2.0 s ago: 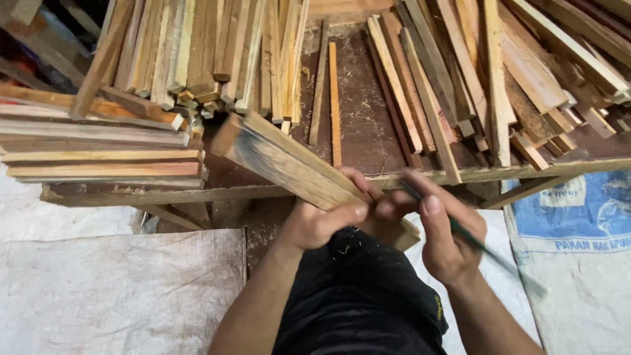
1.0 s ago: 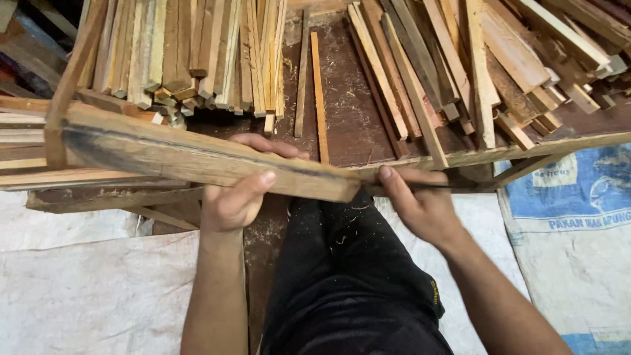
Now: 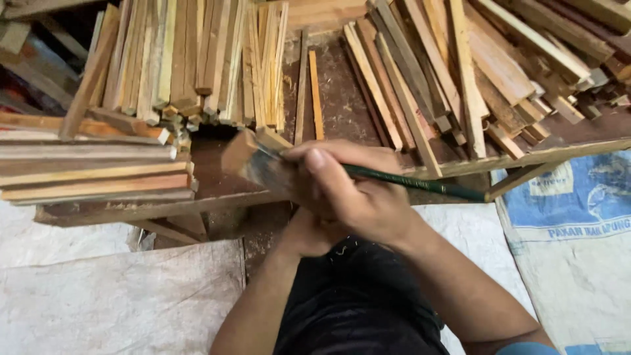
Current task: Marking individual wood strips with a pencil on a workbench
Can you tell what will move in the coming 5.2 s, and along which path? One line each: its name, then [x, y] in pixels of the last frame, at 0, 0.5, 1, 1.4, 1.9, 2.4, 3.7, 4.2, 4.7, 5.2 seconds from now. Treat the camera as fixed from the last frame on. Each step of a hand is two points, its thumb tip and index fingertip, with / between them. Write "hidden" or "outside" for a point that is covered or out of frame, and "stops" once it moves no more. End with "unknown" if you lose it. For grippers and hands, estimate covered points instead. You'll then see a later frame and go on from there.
wooden marking template with end stop: [286, 179] [219, 169] [248, 153] [263, 164] [258, 164] [321, 92] [373, 97] [396, 97] [314, 129] [293, 150]
green pencil: [385, 177] [433, 201] [388, 189] [342, 108] [299, 90] hidden [445, 200] [452, 202] [396, 219] [385, 224]
brown wood strip: [276, 141] [228, 150] [282, 108] [305, 77] [285, 62] [289, 71] stops
pale wood strip with reddish end: [374, 86] [374, 86] [374, 86] [374, 86] [374, 86] [374, 86] [303, 108] [276, 123] [290, 127] [303, 132]
left hand: [346, 205]/[348, 174] [283, 189]/[290, 142] [288, 161]/[275, 122] [277, 145]/[281, 129] [272, 146]/[275, 130] [348, 97]/[353, 99] [335, 133]/[334, 124] [313, 143]/[314, 124] [364, 180]/[365, 153] [354, 184]/[355, 156]
right hand: [307, 146]/[286, 148] [379, 166]/[363, 169] [334, 163]/[326, 154] [315, 99]/[316, 96] [284, 84]/[288, 83] [332, 189]/[353, 159] [379, 181]/[395, 151] [387, 176]/[412, 143] [359, 201]/[377, 163] [360, 209]/[370, 180]

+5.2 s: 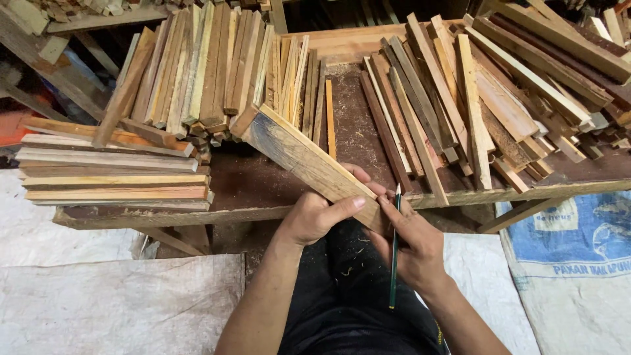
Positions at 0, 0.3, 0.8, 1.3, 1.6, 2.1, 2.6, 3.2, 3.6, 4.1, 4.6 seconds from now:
wooden marking template with end stop: [311, 170] [309, 169] [313, 184] [273, 173] [267, 168] [317, 185] [316, 183] [281, 172] [263, 168] [271, 168] [276, 167]
green pencil: [394, 247] [391, 248] [421, 217] [439, 218] [461, 229] [408, 195] [404, 197] [418, 209] [421, 207] [399, 228] [406, 183]
pale wood strip with reddish end: [320, 153] [317, 152] [314, 155] [270, 152] [268, 150] [310, 148] [311, 152] [280, 153] [263, 150] [271, 146] [340, 98]
left hand: [369, 205]/[370, 179] [366, 207]/[367, 183] [365, 221]/[368, 193] [325, 194]/[329, 165] [320, 192]/[324, 164] [375, 235]/[370, 203] [367, 235]/[367, 229] [337, 207]/[344, 175] [322, 196]/[330, 157] [318, 195]/[327, 147] [299, 169]/[298, 140]
right hand: [370, 230]/[382, 202] [365, 231]/[379, 204] [368, 185]/[351, 183] [387, 192]/[373, 209] [411, 194]/[396, 188] [348, 162]/[330, 154] [340, 157]/[324, 154] [367, 190]/[353, 198] [367, 185]/[354, 186] [351, 207]/[347, 190] [362, 164]/[351, 171]

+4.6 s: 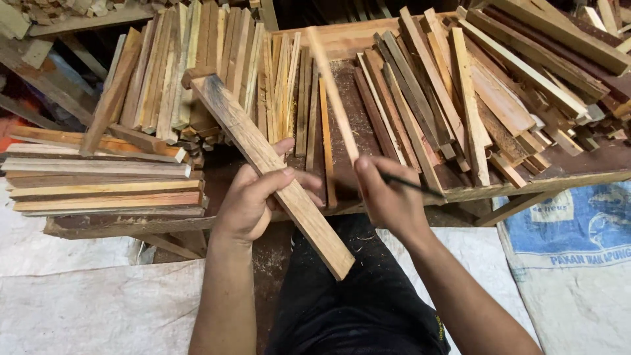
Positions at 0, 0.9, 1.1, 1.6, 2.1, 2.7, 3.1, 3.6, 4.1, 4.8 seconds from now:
wooden marking template with end stop: [271, 173] [261, 164] [276, 162] [364, 107] [375, 120] [368, 128] [362, 131] [307, 150] [299, 164] [296, 167]
green pencil: [404, 183] [315, 115] [354, 171] [415, 199] [419, 209] [417, 224] [417, 229] [383, 228] [380, 237] [378, 237]
pale wood strip with reddish end: [335, 99] [296, 94] stops
orange wood strip: [326, 140] [326, 140] [326, 140] [327, 135] [345, 139] [316, 116] [297, 134] [300, 139] [304, 144] [300, 147]
left hand: [295, 174]/[293, 143] [271, 147]/[274, 135] [287, 144]/[289, 134] [353, 186]/[327, 182] [347, 187]/[341, 181] [347, 169]/[345, 155] [335, 171]/[338, 150] [357, 195]/[359, 175] [347, 198]/[355, 173] [347, 197]/[357, 173]
right hand: [359, 165]/[349, 173] [296, 117]/[300, 113] [318, 143]/[312, 158] [364, 179]/[384, 156] [371, 185]/[389, 164] [361, 203]/[386, 173] [363, 208]/[386, 176] [350, 218]/[365, 183] [351, 229]/[365, 193] [353, 227]/[367, 195]

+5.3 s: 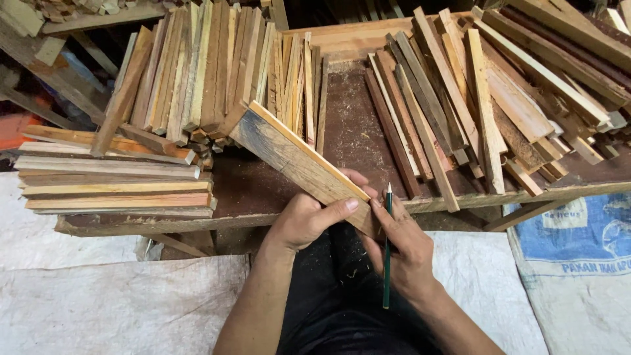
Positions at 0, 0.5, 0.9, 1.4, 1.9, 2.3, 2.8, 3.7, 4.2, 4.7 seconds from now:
wooden marking template with end stop: [304, 170] [303, 170] [299, 177] [303, 179] [312, 187] [287, 176] [254, 163] [277, 151] [274, 144] [374, 111]
green pencil: [387, 247] [392, 248] [424, 217] [445, 223] [430, 214] [423, 215] [434, 213] [355, 144] [322, 125] [434, 209]
orange wood strip: [311, 151] [306, 151] [298, 151] [308, 158] [314, 163] [290, 155] [262, 147] [315, 86] [302, 88] [302, 88]
left hand: [357, 204]/[366, 182] [354, 204]/[361, 183] [368, 217]/[372, 193] [364, 220]/[365, 189] [336, 201]/[349, 194] [352, 219]/[356, 187] [311, 191]/[316, 161] [296, 133]/[292, 124] [286, 126]/[283, 120] [356, 109]/[365, 140]
right hand: [365, 234]/[375, 204] [363, 236]/[385, 196] [370, 185]/[351, 189] [399, 191]/[378, 188] [368, 178]/[349, 191] [369, 187]/[355, 205] [393, 195]/[377, 202] [334, 123]/[325, 129] [305, 112]/[302, 110] [377, 179]/[396, 165]

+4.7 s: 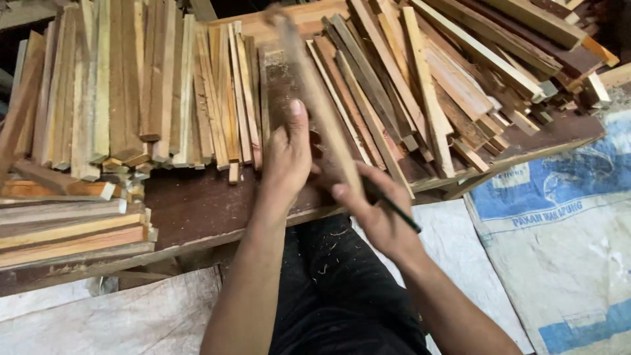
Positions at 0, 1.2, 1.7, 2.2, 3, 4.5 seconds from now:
wooden marking template with end stop: [317, 108] [327, 109] [261, 158] [260, 174] [212, 183] [262, 191]
green pencil: [392, 205] [402, 216] [357, 232] [355, 239] [402, 214] [382, 205]
reddish pink wood strip: hidden [255, 138] [259, 143] [262, 147] [210, 159] [257, 156]
left hand: [295, 112]/[314, 139] [309, 171]/[303, 141] [333, 200]/[327, 167] [316, 204]/[318, 175] [281, 206]/[275, 171] [329, 231]/[327, 208]
right hand: [331, 184]/[349, 162] [340, 200]/[369, 164] [324, 222]/[334, 188] [328, 232]/[341, 197] [351, 193]/[336, 205] [308, 173]/[285, 185]

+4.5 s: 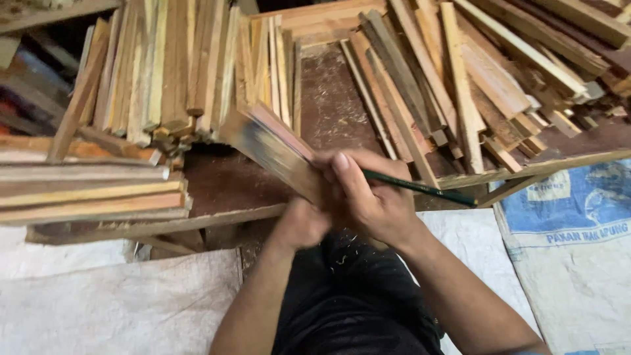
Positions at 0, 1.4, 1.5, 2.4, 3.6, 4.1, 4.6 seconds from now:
wooden marking template with end stop: [291, 170] [293, 174] [277, 168] [278, 169] [377, 100] [455, 97] [450, 94]
green pencil: [404, 184] [403, 187] [401, 191] [367, 151] [439, 219] [505, 215] [506, 216]
reddish pink wood strip: [289, 136] [290, 142] [279, 143] [320, 98] [293, 92] stops
left hand: [351, 213]/[350, 192] [350, 220]/[355, 189] [346, 216]/[344, 176] [296, 162]/[294, 139] [356, 109]/[362, 119] [403, 147]/[383, 137] [389, 144]/[375, 138]
right hand: [337, 149]/[314, 160] [334, 153]/[314, 165] [348, 174]/[336, 192] [342, 129]/[337, 121] [383, 185]/[401, 160] [448, 178]/[463, 157] [448, 177]/[462, 156]

